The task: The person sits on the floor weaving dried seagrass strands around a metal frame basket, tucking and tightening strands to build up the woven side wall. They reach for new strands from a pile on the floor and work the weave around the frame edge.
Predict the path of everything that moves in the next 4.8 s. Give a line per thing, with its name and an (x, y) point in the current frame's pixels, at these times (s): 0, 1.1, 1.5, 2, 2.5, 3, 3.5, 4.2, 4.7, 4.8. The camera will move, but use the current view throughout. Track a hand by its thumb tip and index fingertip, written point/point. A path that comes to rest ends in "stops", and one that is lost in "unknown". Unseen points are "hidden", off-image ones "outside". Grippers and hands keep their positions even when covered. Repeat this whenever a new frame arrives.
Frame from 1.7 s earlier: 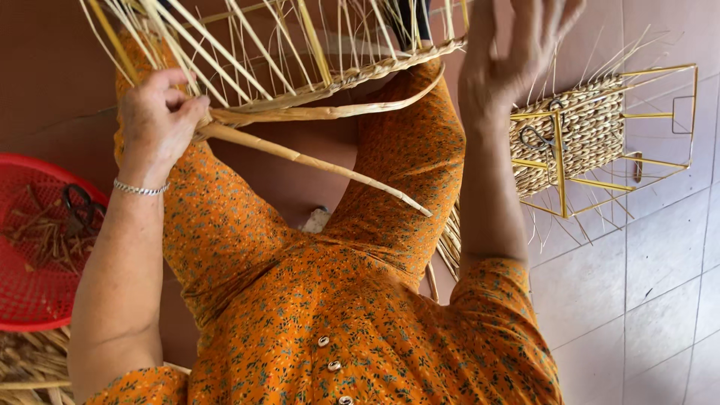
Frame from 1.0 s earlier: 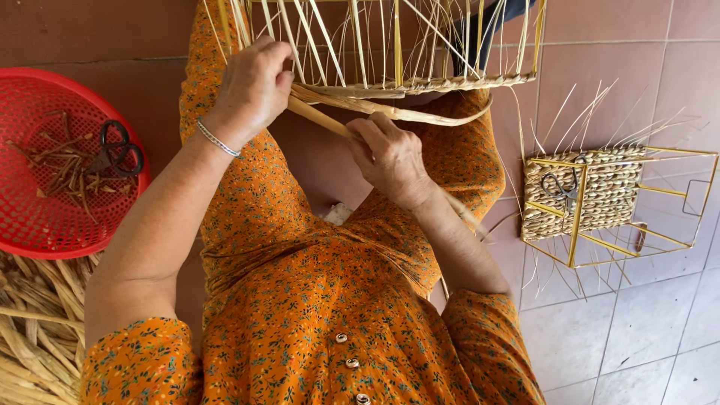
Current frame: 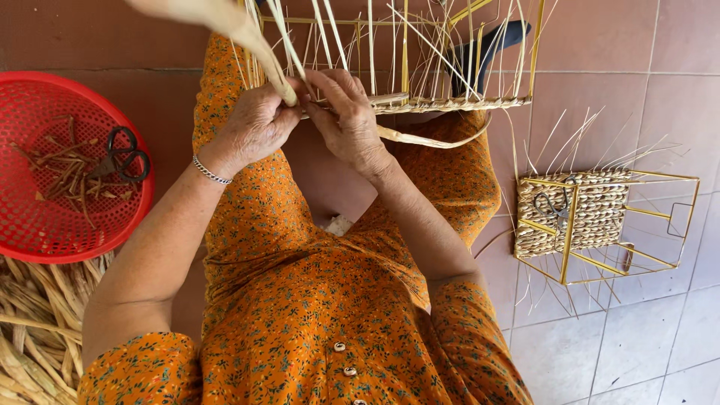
bunch of dried seagrass weaving strands: (338, 107) (380, 125) (375, 139) (371, 136) (403, 120) (395, 101) (382, 100) (400, 126) (389, 150) (390, 153)
left hand: (300, 108)/(304, 97) (314, 95)/(307, 92) (323, 78)/(311, 9) (316, 77)/(326, 67) (329, 111)/(323, 102) (314, 100)/(310, 71) (333, 99)/(329, 94) (331, 89)/(324, 92) (340, 71)/(331, 33) (339, 71)/(328, 28)
right hand: (304, 98)/(302, 66) (321, 95)/(354, 98) (339, 112)/(353, 110) (350, 131)/(351, 117) (373, 116)/(372, 108) (316, 85)/(316, 72) (335, 122)/(326, 110) (335, 90)/(353, 94) (398, 152)/(403, 151) (412, 158)/(417, 159)

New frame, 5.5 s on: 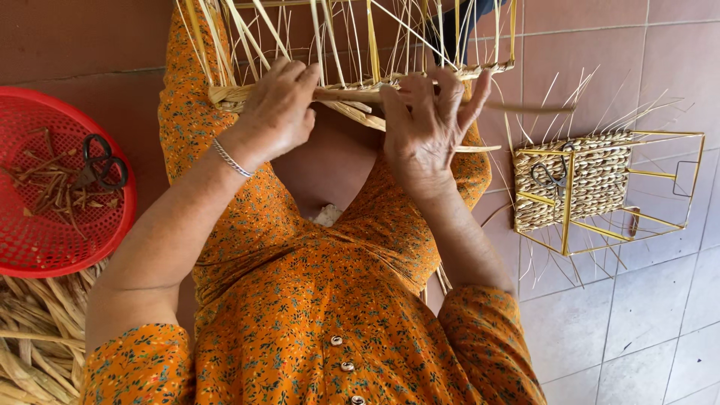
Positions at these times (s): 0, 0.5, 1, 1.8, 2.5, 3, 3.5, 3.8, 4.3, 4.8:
bunch of dried seagrass weaving strands: (394, 113) (352, 105) (366, 92) (390, 117) (396, 110) (388, 97) (416, 78) (380, 81) (376, 89) (383, 113)
left hand: (312, 105)/(314, 73) (307, 84)/(309, 74) (320, 80)/(320, 72) (334, 51)/(324, 48) (336, 60)/(330, 61) (320, 63)/(317, 64) (333, 78)/(328, 75) (324, 60)/(316, 52) (324, 58)/(320, 50) (347, 91)/(338, 83)
right hand: (386, 93)/(387, 95) (315, 71)/(314, 42) (325, 93)/(316, 88) (339, 96)/(351, 99) (350, 103)/(361, 92) (350, 74)/(356, 71) (375, 67)/(374, 63) (341, 65)/(337, 52) (369, 66)/(362, 59) (379, 63)/(377, 37)

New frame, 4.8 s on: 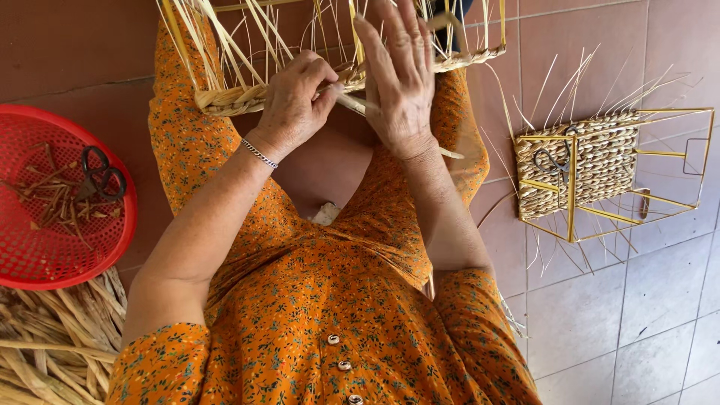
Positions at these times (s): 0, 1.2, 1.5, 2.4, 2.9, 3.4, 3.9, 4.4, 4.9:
large yellow wire basket with partly woven sides: (343, 43) (344, 46) (344, 45) (340, 40) (339, 36) (338, 40) (333, 43) (322, 41) (319, 33)
bunch of dried seagrass weaving strands: (377, 107) (392, 120) (393, 110) (403, 95) (371, 88) (385, 88) (395, 97) (394, 109) (384, 101)
left hand: (340, 87)/(330, 79) (335, 56)/(325, 48) (338, 60)/(329, 41) (349, 73)/(343, 65) (328, 58)/(315, 40) (343, 77)/(336, 70) (341, 47)/(334, 42) (333, 57)/(326, 45) (333, 68)/(325, 48)
right hand: (369, 57)/(365, 30) (343, 83)/(354, 73) (347, 117)/(358, 104) (367, 72)/(378, 57) (341, 67)/(324, 58) (345, 65)/(368, 45) (339, 97)/(349, 79) (354, 100)/(358, 97) (373, 57)/(370, 20)

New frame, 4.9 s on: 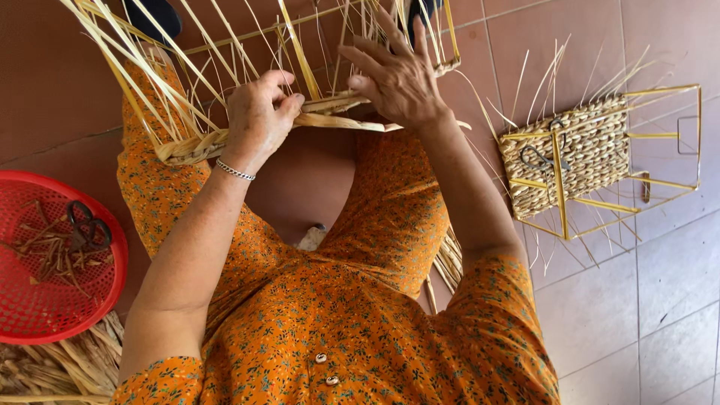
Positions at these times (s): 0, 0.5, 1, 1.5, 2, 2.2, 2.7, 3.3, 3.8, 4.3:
large yellow wire basket with partly woven sides: (287, 62) (294, 69) (299, 66) (302, 65) (300, 64) (304, 68) (305, 70) (298, 75) (295, 76) (309, 79)
bunch of dried seagrass weaving strands: (360, 118) (355, 126) (360, 123) (376, 135) (380, 135) (376, 135) (388, 130) (374, 117) (359, 139) (373, 122)
left hand: (305, 94)/(294, 75) (309, 106)/(296, 88) (321, 105)/(305, 94) (327, 116)/(318, 104) (330, 120)/(324, 108) (331, 115)/(321, 103) (320, 108)/(311, 93) (313, 87)/(303, 56) (310, 83)/(303, 59) (168, 142)/(156, 134)
right hand: (339, 80)/(333, 45) (344, 76)/(346, 70) (303, 29)/(306, 46) outside outside outside (317, 91)/(324, 36) (350, 125)/(351, 92) (344, 124)/(351, 124) (456, 51)/(477, 17)

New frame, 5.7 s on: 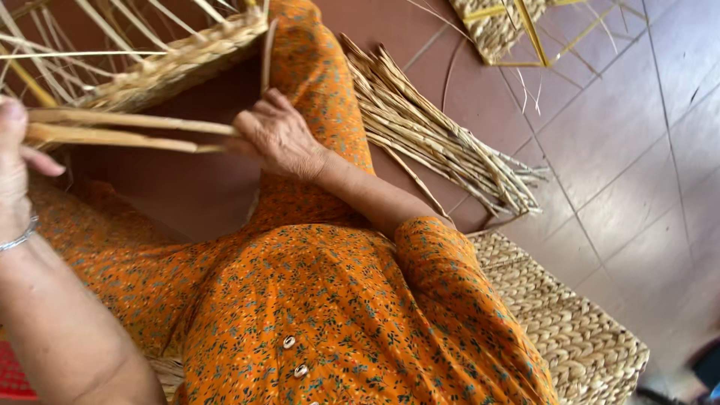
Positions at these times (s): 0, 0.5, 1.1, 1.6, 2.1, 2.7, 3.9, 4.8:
large yellow wire basket with partly woven sides: (129, 51) (118, 57) (105, 64) (94, 73) (109, 61) (113, 60) (109, 49) (97, 34)
bunch of dried seagrass weaving strands: (146, 129) (138, 126) (130, 122) (214, 99) (226, 72) (223, 72) (233, 39) (234, 30)
long dried seagrass strand: hidden hidden (411, 130) (371, 87) (320, 83) (318, 66) outside outside
right hand: (224, 143)/(238, 128) (371, 92)/(376, 83) (358, 96)/(367, 91) (315, 81)/(308, 74) (143, 76)/(141, 69) (136, 74)/(144, 68) outside (63, 20)/outside

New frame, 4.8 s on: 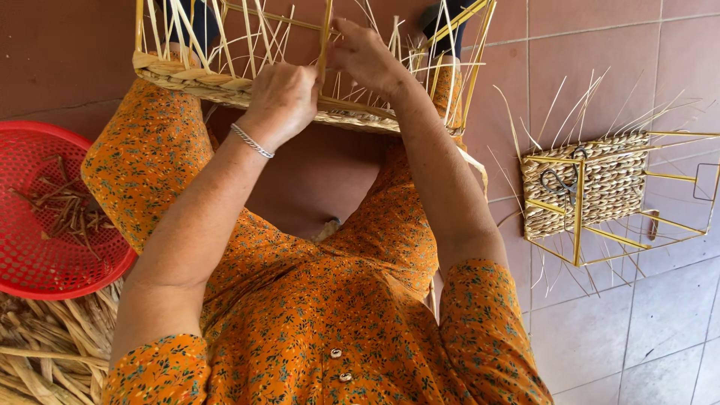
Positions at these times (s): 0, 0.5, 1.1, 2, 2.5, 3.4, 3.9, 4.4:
large yellow wire basket with partly woven sides: (309, 62) (304, 66) (302, 67) (296, 64) (291, 65) (295, 68) stops
bunch of dried seagrass weaving strands: (377, 110) (374, 111) (367, 146) (366, 150) (372, 158) (385, 152) (392, 140) (361, 147)
long dried seagrass strand: (354, 51) (366, 54) (399, 167) (408, 122) (398, 134) (394, 124) (393, 130) (371, 99)
left hand: (318, 79)/(317, 75) (309, 107)/(309, 68) (300, 95)/(308, 90) (321, 56)/(312, 61) (324, 101)/(313, 81) (335, 89)/(327, 84) (317, 122)/(333, 102) (321, 78)/(324, 74)
right hand: (309, 47)/(300, 25) (340, 41)/(346, 49) (371, 156)/(371, 149) (346, 115)/(355, 102) (370, 118)/(366, 110) (346, 158)/(356, 133) (355, 115)/(361, 102) (382, 100)/(386, 98)

